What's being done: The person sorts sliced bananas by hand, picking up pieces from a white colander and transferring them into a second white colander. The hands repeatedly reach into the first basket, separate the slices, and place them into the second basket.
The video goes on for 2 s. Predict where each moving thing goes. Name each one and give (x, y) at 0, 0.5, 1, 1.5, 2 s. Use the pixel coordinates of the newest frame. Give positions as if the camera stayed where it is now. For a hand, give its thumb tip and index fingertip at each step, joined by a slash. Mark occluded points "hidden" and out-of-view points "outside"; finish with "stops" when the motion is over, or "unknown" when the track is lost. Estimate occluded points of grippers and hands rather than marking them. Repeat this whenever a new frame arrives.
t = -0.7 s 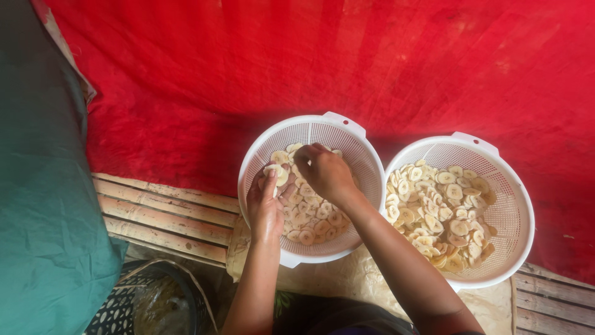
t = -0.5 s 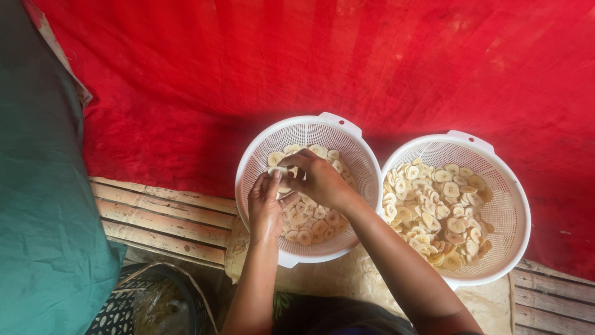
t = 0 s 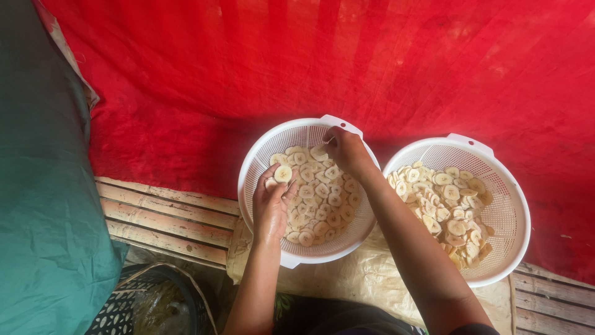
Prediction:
round banana slice: (283, 173) (285, 172) (295, 168) (314, 163) (325, 150)
left hand: (285, 181)/(280, 166) (284, 178)/(287, 174) (289, 177)/(290, 178) (283, 177)/(286, 173) (289, 180)/(287, 173)
right hand: (324, 147)/(325, 141) (317, 153)/(316, 151) (299, 162)/(299, 161) (304, 162)/(303, 159) (318, 148)/(319, 145)

